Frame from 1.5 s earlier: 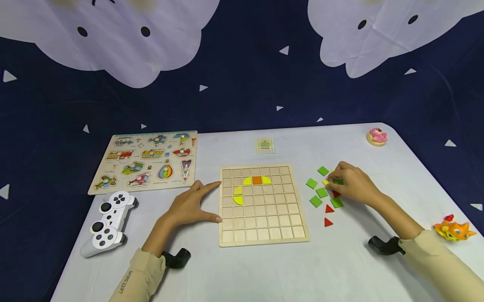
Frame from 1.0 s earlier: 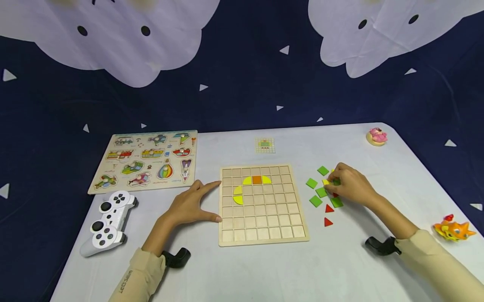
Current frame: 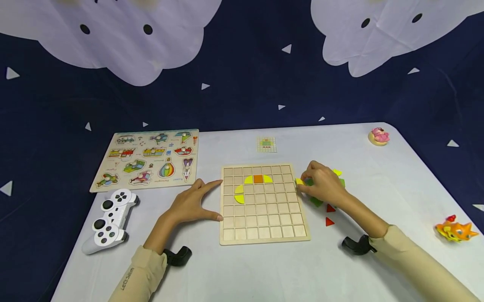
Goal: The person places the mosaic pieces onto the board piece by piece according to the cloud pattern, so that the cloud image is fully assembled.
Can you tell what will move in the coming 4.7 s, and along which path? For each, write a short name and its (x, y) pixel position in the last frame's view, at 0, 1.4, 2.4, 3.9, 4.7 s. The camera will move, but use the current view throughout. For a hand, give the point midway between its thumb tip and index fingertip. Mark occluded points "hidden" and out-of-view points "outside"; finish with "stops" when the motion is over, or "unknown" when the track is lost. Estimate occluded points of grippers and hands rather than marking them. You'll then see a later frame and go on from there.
yellow quarter-circle mosaic piece: (299, 181) (277, 186) stops
yellow quarter-circle mosaic piece: (337, 173) (337, 173) hidden (338, 173) (306, 184)
right hand: (302, 185) (280, 191) (335, 171) (340, 176) (308, 188)

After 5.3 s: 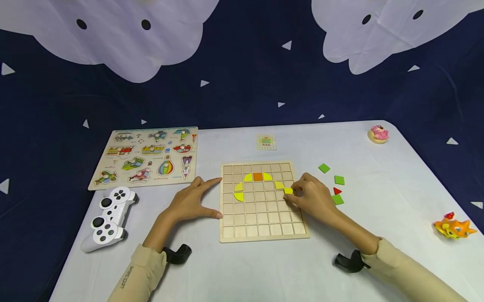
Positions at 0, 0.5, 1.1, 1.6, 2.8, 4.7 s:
green square mosaic piece: (313, 180) (313, 180) (313, 180) hidden (308, 181) (252, 188)
right hand: (290, 195) (282, 198) (283, 198) (302, 186) (312, 184) (253, 189)

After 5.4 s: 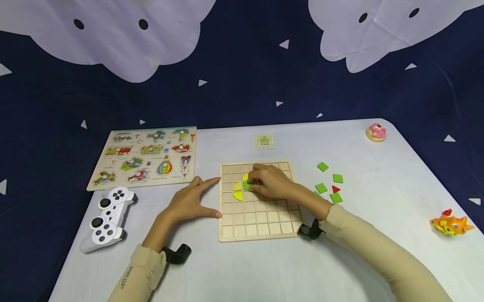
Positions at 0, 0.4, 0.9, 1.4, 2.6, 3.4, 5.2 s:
green square mosaic piece: (322, 166) (322, 166) (322, 166) hidden (310, 169) (269, 182) (257, 185)
right hand: (250, 188) (249, 188) (250, 186) (301, 166) (315, 171) (273, 185) (267, 183)

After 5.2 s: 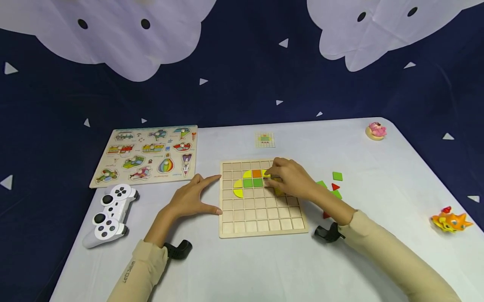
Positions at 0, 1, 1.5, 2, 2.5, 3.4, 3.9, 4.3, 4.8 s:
green square mosaic piece: (321, 185) (320, 186) (320, 186) (311, 183) (287, 182) (267, 181) stops
right hand: (267, 181) (324, 186) (323, 189) (314, 185) (291, 185) (271, 184) (271, 184) (290, 179) (329, 175)

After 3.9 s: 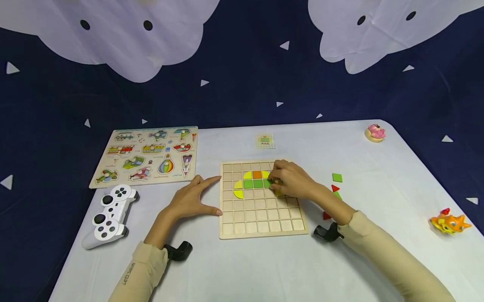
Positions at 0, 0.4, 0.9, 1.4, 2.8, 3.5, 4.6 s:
green square mosaic piece: (337, 177) (337, 177) (337, 177) (337, 177) (304, 183) (275, 193) (250, 194)
right hand: (271, 185) (290, 180) (329, 176) (341, 178) (307, 186) (277, 195) (253, 195)

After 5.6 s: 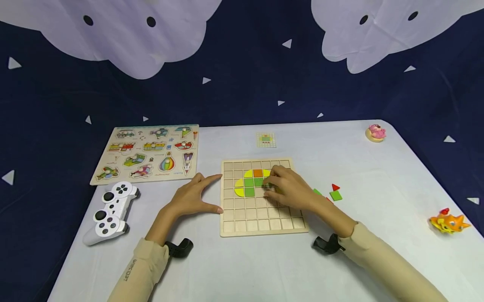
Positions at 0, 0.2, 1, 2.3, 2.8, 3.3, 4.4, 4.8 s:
green square mosaic piece: (317, 192) (317, 192) (315, 193) (285, 193) (268, 192) (260, 191) stops
right hand: (265, 191) (277, 190) (314, 195) (287, 195) (270, 195) (262, 194) (303, 191) (329, 195)

